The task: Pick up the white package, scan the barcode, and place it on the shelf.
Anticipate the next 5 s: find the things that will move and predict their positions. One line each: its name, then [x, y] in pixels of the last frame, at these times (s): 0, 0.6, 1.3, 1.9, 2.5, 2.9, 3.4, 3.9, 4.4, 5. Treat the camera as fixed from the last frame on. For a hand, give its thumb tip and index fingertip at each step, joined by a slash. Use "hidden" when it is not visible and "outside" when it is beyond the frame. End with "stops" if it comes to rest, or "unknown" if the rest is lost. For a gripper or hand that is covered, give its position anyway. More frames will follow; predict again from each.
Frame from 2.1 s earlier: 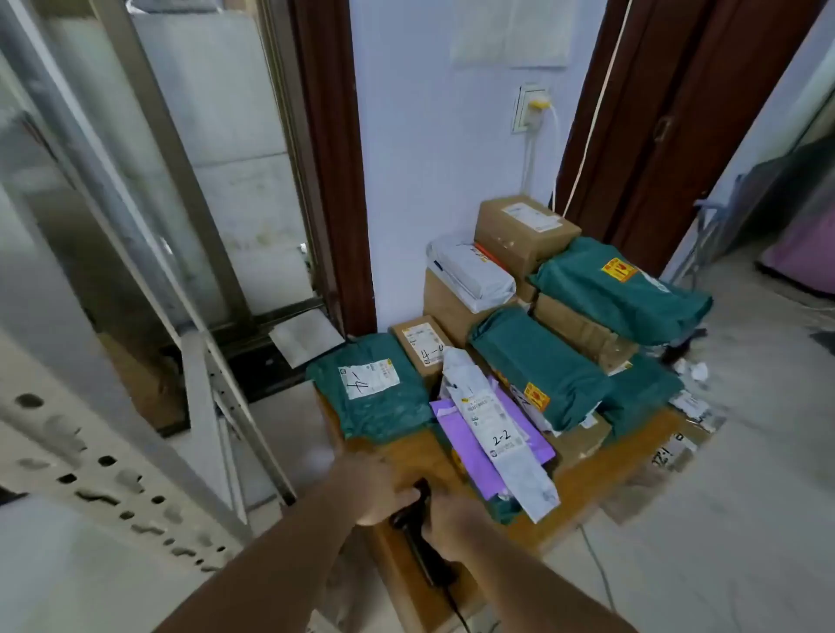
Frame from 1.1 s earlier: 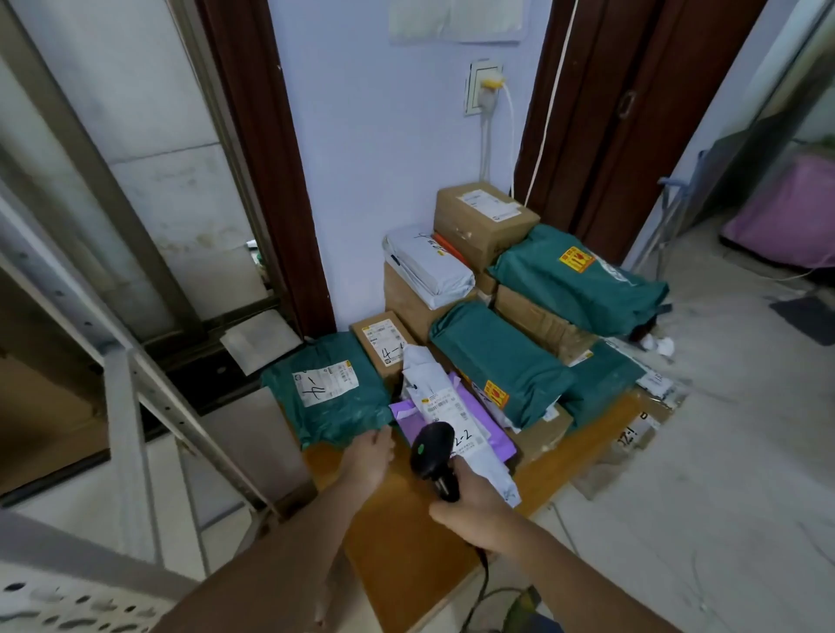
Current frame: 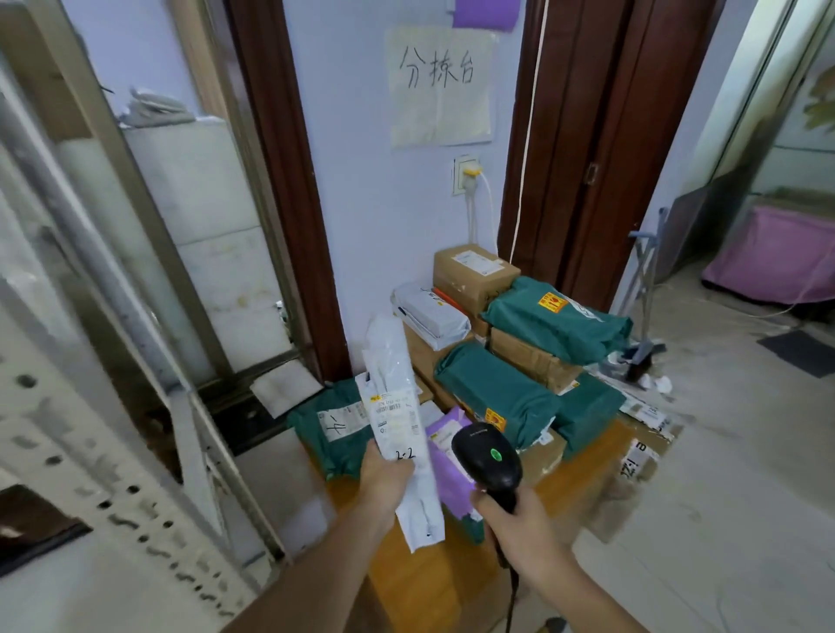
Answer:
black barcode scanner: [493, 472] outside outside outside outside outside hidden hidden hidden hidden
long white package marked 2-2: [401, 433] [295, 572] outside outside outside outside hidden hidden hidden hidden
left hand: [408, 470]/[397, 440] [348, 530]/[345, 492] outside/[350, 580] [364, 625]/[348, 559] [379, 622]/[372, 567] outside/[286, 615] unknown
right hand: [474, 499]/[481, 509] outside outside outside outside outside unknown

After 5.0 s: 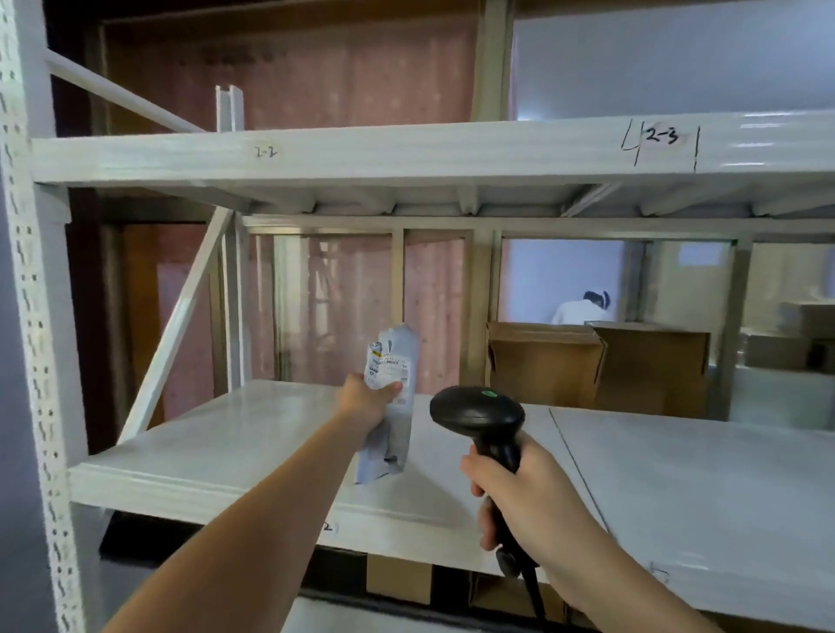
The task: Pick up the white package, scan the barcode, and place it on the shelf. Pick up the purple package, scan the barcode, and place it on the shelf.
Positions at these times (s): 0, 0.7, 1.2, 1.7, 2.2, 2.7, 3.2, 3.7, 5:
black barcode scanner: [491, 439] [461, 439] outside hidden hidden hidden outside outside outside
long white package marked 2-2: [390, 402] [383, 420] [371, 416] stops
left hand: [399, 384]/[382, 387] [390, 397]/[367, 384] outside/[769, 503] unknown
right hand: [465, 462]/[465, 457] [436, 456]/[441, 456] outside unknown

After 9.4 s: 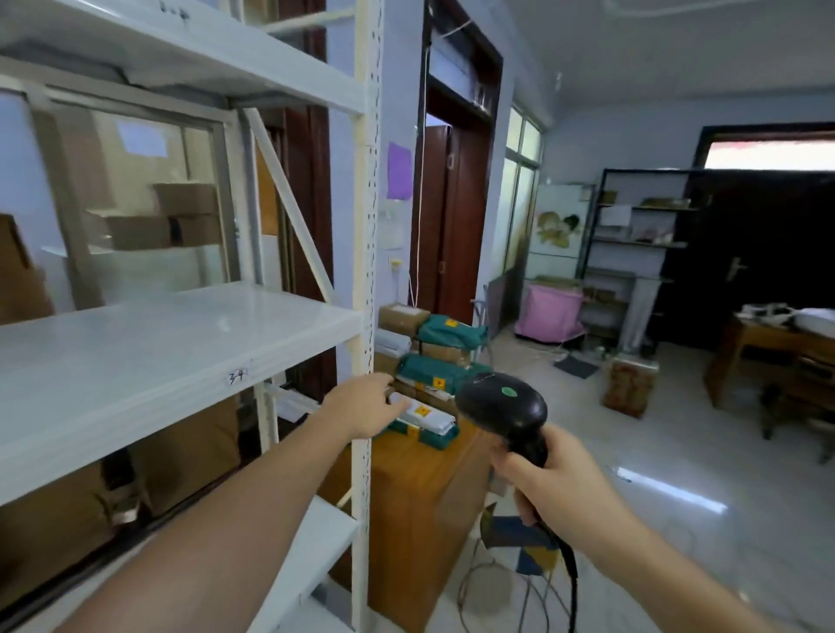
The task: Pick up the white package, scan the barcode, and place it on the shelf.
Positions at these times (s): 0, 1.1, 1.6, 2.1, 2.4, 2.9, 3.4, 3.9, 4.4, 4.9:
black barcode scanner: [517, 431] [475, 329] [463, 341] [466, 346] [466, 346] [452, 322] [445, 315] [447, 317] [447, 315] [462, 307]
white package with yellow fragile sticker: [421, 414] [421, 414] [421, 414] [421, 417] [421, 414] [411, 361] [417, 341] stops
left hand: [411, 396]/[391, 373] [430, 357]/[413, 365] [427, 395]/[407, 414] [431, 413]/[409, 430] [432, 412]/[420, 425] [421, 367]/[409, 368] [427, 346]/[417, 344] [428, 345]/[418, 344] [427, 346]/[417, 347] [427, 342]/[411, 342]
right hand: [492, 455]/[498, 457] [469, 335]/[471, 338] [460, 347]/[462, 349] [463, 352]/[463, 352] [463, 352]/[464, 353] [450, 332]/[452, 328] [444, 324]/[444, 322] [444, 327]/[446, 328] [444, 325]/[445, 325] [460, 316]/[463, 316]

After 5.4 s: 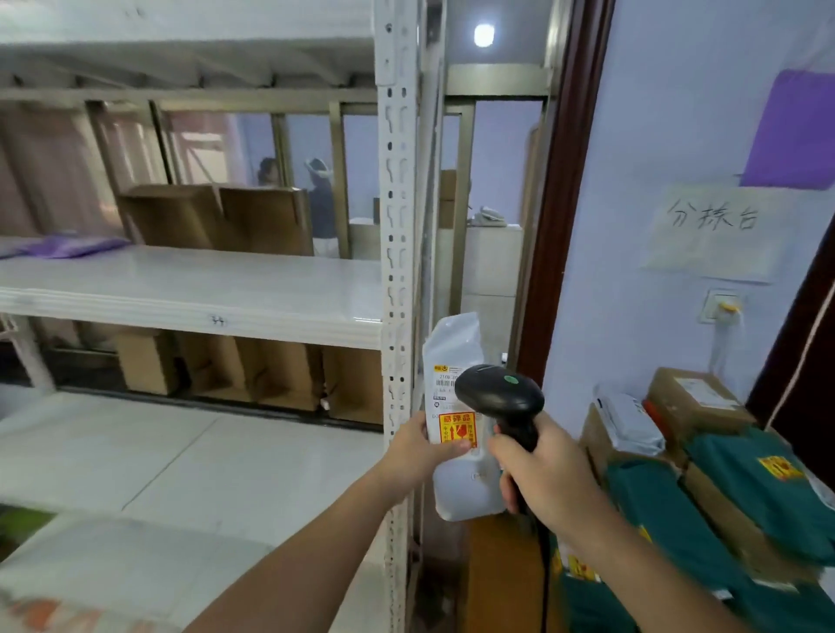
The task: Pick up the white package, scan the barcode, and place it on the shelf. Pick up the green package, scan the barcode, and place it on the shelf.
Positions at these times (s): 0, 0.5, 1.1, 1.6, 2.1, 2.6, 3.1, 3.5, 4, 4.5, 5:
black barcode scanner: [510, 414] [243, 398] [2, 338] outside outside outside [7, 219] outside outside outside [96, 438]
white package with yellow fragile sticker: [458, 418] [196, 398] outside outside outside outside [8, 214] outside outside hidden hidden
left hand: [470, 446]/[460, 423] [237, 422]/[226, 402] [6, 392]/outside outside outside outside/[3, 227] [83, 226]/[87, 222] [84, 240]/[97, 232] [100, 246]/[124, 236] [177, 342]/[206, 319] [305, 425]/[346, 419]
right hand: [490, 439]/[493, 439] [220, 423]/[224, 415] outside outside outside outside outside outside outside outside [104, 443]/[109, 427]

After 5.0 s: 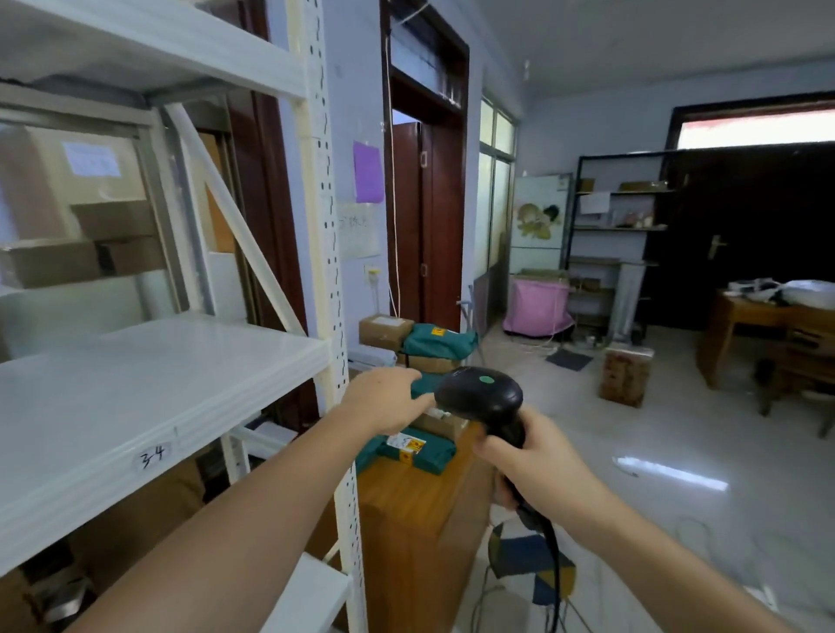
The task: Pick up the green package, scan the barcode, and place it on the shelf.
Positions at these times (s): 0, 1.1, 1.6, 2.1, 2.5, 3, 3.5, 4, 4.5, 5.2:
black barcode scanner: [493, 416] [471, 339] [416, 350] [395, 367] [395, 371] [388, 369] [393, 371] [392, 369] [390, 373] [394, 365]
green package marked -4: [369, 450] [369, 450] [369, 450] [337, 439] [334, 450] [340, 456] [344, 465] [345, 477] [359, 472] [347, 436]
left hand: [434, 392]/[417, 388] [426, 375]/[412, 381] [374, 393]/[355, 392] [346, 438]/[305, 457] [321, 452]/[319, 468] [332, 453]/[310, 478] [324, 450]/[301, 462] [320, 461]/[307, 486] [343, 461]/[335, 479] [341, 432]/[323, 457]
right hand: [473, 440]/[471, 424] [468, 349]/[470, 351] [415, 359]/[419, 360] [394, 375]/[398, 376] [394, 379]/[397, 380] [388, 377]/[391, 377] [392, 379]/[396, 380] [391, 377]/[394, 377] [389, 382]/[391, 383] [394, 374]/[394, 374]

